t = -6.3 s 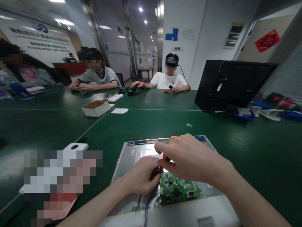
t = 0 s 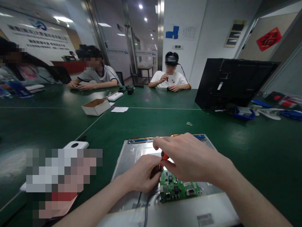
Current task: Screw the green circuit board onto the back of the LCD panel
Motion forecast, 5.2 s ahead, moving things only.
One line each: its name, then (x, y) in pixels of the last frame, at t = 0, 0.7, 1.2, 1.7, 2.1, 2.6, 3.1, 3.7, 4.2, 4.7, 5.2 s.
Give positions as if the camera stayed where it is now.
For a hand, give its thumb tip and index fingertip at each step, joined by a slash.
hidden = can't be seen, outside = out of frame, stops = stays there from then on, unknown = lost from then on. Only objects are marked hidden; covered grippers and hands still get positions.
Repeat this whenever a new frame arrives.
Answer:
red and black screwdriver: (164, 157) (164, 154) (165, 154) (165, 154) (165, 155) (166, 154) (169, 149) (169, 149) (171, 148) (174, 149) (173, 150)
right hand: (164, 161)/(159, 154) (161, 159)/(160, 153) (163, 156)/(163, 155) (163, 157)/(163, 154) (164, 159)/(163, 156) (163, 157)/(163, 155) (165, 152)/(166, 149) (164, 152)/(166, 150) (167, 152)/(167, 149) stops

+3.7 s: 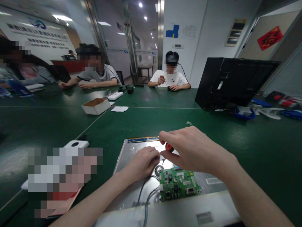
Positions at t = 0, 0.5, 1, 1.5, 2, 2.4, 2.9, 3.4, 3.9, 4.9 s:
red and black screwdriver: (169, 148) (171, 147) (174, 148) (173, 148) (172, 155) (173, 157) (171, 166) (173, 183) (172, 180) (170, 181)
left hand: (157, 160)/(158, 162) (156, 159)/(157, 162) (158, 197)/(163, 201) (164, 196)/(166, 200) (161, 200)/(168, 201) (161, 199)/(166, 201) (161, 198)/(165, 198) (161, 197)/(164, 198) (161, 199)/(167, 196) (161, 200)/(165, 200)
right hand: (164, 151)/(166, 149) (166, 151)/(167, 148) (168, 152)/(170, 147) (168, 152)/(169, 148) (166, 163)/(165, 156) (167, 163)/(168, 158) (167, 171)/(168, 168) (168, 190)/(171, 186) (168, 187)/(170, 181) (167, 186)/(169, 183)

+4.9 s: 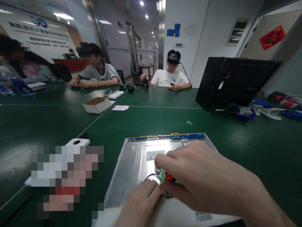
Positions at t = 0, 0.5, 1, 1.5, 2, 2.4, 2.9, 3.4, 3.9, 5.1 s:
red and black screwdriver: (170, 178) (166, 185) (165, 187) (166, 185) (164, 187) (163, 186) (164, 187) (162, 189) (162, 190) (162, 191)
left hand: (161, 196)/(165, 197) (161, 195)/(164, 197) (162, 194)/(166, 195) (159, 199)/(164, 201) (159, 197)/(164, 199) (159, 197)/(165, 197) (159, 197)/(165, 198) (160, 197)/(167, 196) (160, 196)/(167, 195) (160, 196)/(170, 191)
right hand: (167, 182)/(169, 180) (165, 192)/(166, 187) (167, 192)/(164, 191) (169, 192)/(166, 188) (169, 193)/(164, 190) (166, 193)/(163, 190) (163, 190)/(162, 188) (165, 191)/(163, 193) (167, 196)/(164, 194) (173, 194)/(163, 193)

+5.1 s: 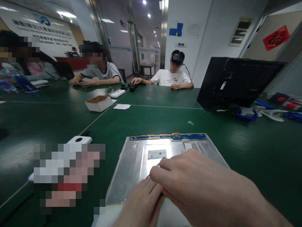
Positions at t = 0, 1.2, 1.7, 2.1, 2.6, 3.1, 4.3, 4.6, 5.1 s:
left hand: (161, 195)/(171, 191) (162, 196)/(167, 194) (163, 194)/(170, 189) (163, 195)/(166, 198) (162, 195)/(166, 197) (162, 195)/(165, 198) (162, 194)/(165, 197) (164, 194)/(166, 196) (160, 196)/(168, 196)
right hand: (175, 194)/(165, 192) (165, 194)/(164, 193) (170, 188)/(165, 193) (167, 189)/(165, 188) stops

